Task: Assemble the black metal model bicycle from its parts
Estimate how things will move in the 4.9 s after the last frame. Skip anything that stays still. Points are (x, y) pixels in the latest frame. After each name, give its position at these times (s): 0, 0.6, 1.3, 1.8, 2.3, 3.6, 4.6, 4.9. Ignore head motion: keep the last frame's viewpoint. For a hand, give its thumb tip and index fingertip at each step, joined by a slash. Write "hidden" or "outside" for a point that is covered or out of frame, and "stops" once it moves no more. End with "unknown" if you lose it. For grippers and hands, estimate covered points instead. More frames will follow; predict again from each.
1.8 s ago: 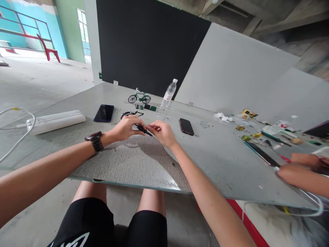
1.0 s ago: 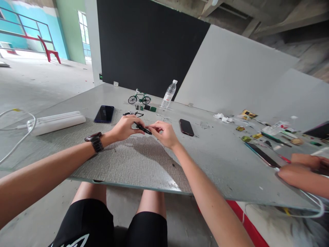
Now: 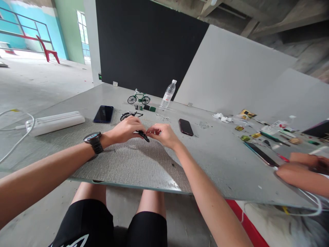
right hand: (145, 134)/(146, 135) (145, 136)/(147, 136) (145, 134)/(147, 135) (145, 134)/(147, 134) (145, 134)/(148, 135) (148, 128)/(148, 134) stops

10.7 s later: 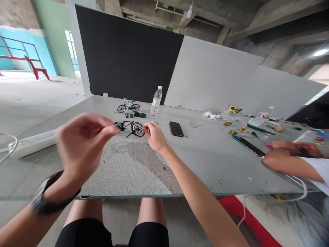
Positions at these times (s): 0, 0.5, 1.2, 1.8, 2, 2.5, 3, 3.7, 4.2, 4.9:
right hand: (144, 128)/(143, 131) (146, 124)/(146, 126) (139, 127)/(141, 129) (138, 128)/(139, 130) stops

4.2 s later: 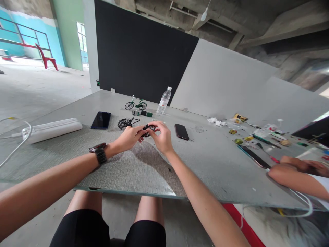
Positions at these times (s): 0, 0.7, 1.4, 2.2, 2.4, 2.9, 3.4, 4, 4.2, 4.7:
left hand: (146, 130)/(144, 137) (147, 130)/(147, 125) stops
right hand: (147, 128)/(148, 125) (146, 129)/(147, 126) (146, 131)/(148, 131) stops

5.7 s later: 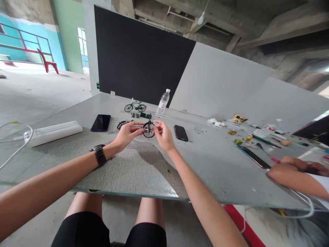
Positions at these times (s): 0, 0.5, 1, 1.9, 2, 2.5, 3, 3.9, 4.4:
black model bicycle front wheel with fork: (149, 130) (146, 129) (143, 132) (143, 132) (143, 131) (144, 134) (161, 125) (153, 131) (155, 131)
black model bicycle frame with rear wheel: (125, 123) (125, 123) (125, 123) (125, 123) (125, 123) (125, 123) (125, 123) (131, 123) (137, 125)
left hand: (145, 129)/(144, 124) (143, 128)/(142, 126) (141, 125)/(140, 128) (140, 125)/(138, 128) (140, 125)/(138, 127) (142, 126)/(138, 129) (140, 125)/(138, 118) (134, 124)/(132, 122) (137, 122)/(136, 121)
right hand: (153, 126)/(153, 122) (150, 127)/(150, 128) (147, 129)/(147, 130) (146, 131)/(147, 133) (147, 131)/(148, 132) (141, 140)/(143, 136) (157, 124)/(160, 122) (149, 131)/(150, 129) (151, 131)/(152, 127)

